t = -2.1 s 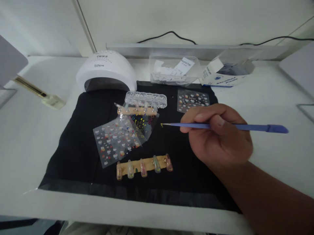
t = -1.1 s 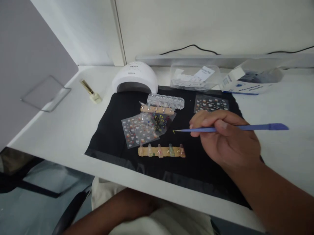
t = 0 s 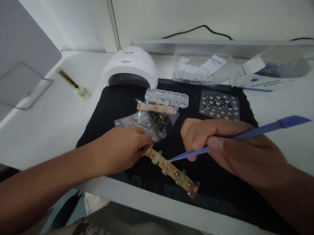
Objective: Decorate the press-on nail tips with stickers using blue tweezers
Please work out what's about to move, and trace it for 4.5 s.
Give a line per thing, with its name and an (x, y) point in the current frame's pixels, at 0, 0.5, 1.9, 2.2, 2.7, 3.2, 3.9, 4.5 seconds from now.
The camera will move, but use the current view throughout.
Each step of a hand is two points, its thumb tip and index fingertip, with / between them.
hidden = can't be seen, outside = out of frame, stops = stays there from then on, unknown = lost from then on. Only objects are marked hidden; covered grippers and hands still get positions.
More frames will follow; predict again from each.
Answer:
blue tweezers: (241, 137) (214, 130) (198, 129) (199, 128) (201, 128) stops
wooden stand with press-on nail tips: (168, 168) (172, 161) stops
tiny yellow sticker: (167, 163) (163, 153) (160, 149) stops
left hand: (142, 149)/(148, 151) (158, 169)/(169, 146) (161, 167)/(166, 155) stops
right hand: (209, 140)/(196, 155) (195, 131)/(188, 145) (186, 129)/(181, 145) stops

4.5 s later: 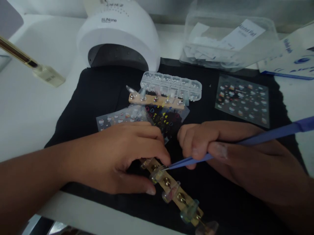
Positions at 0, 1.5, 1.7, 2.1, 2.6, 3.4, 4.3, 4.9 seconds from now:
blue tweezers: (244, 143) (245, 143) (247, 143) (245, 143) (247, 143) (247, 144) (262, 129) (268, 129)
left hand: (159, 191)/(167, 171) (159, 194)/(171, 170) (157, 194)/(171, 167) (148, 188)/(149, 186) (150, 194)/(155, 190) (151, 191)/(166, 187) (152, 183)/(161, 180) (153, 184)/(168, 174)
right hand: (211, 143)/(198, 166) (208, 143)/(199, 167) (208, 142)/(197, 166) (209, 141)/(197, 165) (205, 143)/(196, 166) (202, 142)/(198, 167) (241, 115)/(228, 141) (248, 118)/(227, 137)

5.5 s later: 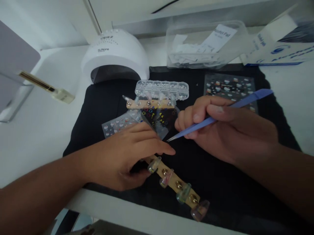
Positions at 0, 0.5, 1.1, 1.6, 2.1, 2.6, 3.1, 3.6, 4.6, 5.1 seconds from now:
clear sheet of neon stickers: (158, 118) (158, 118) (158, 118) (158, 118) (160, 118) (160, 119) (156, 142) (161, 145) (179, 177) (174, 142)
left hand: (147, 164)/(172, 155) (146, 166)/(167, 155) (146, 162)/(159, 177) (135, 142)/(149, 138) (136, 128)/(138, 103) (143, 117)/(144, 110) (132, 119)/(139, 120) (141, 130)/(147, 122) (156, 153)/(159, 122) (144, 136)/(136, 129)

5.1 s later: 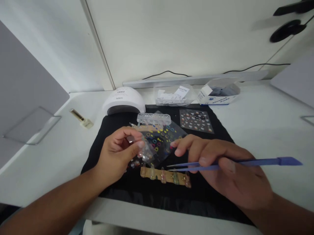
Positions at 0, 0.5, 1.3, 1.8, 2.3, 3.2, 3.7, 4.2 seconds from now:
blue tweezers: (235, 164) (232, 164) (229, 171) (215, 176) (214, 181) (208, 178) (209, 180) (211, 183)
clear sheet of neon stickers: (158, 140) (162, 137) (160, 134) (162, 138) (163, 143) (167, 141) (168, 144) (165, 148)
left hand: (145, 142)/(141, 138) (153, 159)/(154, 143) (152, 157)/(157, 149) (156, 170)/(160, 153) (157, 170)/(160, 159) (161, 178)/(164, 164) (162, 179)/(168, 163) (162, 181)/(169, 167)
right hand: (224, 157)/(202, 166) (217, 156)/(196, 163) (218, 168)/(193, 172) (220, 179)/(191, 176) (228, 192)/(197, 187) (225, 184)/(195, 180) (226, 189)/(196, 183) (220, 195)/(198, 195)

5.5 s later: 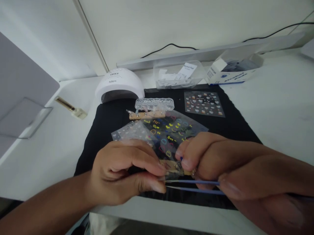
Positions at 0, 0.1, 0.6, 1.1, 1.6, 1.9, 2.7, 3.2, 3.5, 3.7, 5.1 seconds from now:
blue tweezers: (245, 191) (245, 191) hidden hidden hidden (279, 160) (215, 143) (222, 143) (225, 142) (226, 145) (216, 155)
wooden stand with press-on nail tips: (168, 167) (168, 167) (168, 167) (168, 167) (168, 167) (168, 167) (164, 165) (163, 168) (158, 168) hidden (155, 162)
clear sheet of neon stickers: (172, 138) (173, 138) (172, 138) (168, 137) (148, 126) stops
tiny yellow sticker: hidden hidden hidden (166, 182) (178, 174) (183, 172) (171, 159) (172, 163) (173, 166) (171, 169) (169, 172)
left hand: (171, 186)/(165, 180) (172, 189)/(165, 180) (171, 187)/(167, 178) (172, 183)/(166, 177) (146, 143)/(144, 142) (127, 118)/(123, 109) (140, 163)/(140, 163) (136, 160)/(140, 162) (131, 157)/(139, 160) unknown

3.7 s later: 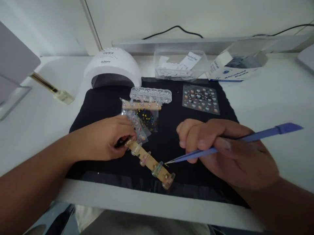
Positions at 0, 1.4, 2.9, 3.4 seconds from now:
blue tweezers: (235, 144) (216, 152) hidden hidden
right hand: (220, 140)/(202, 152) (200, 148)/(189, 160) unknown

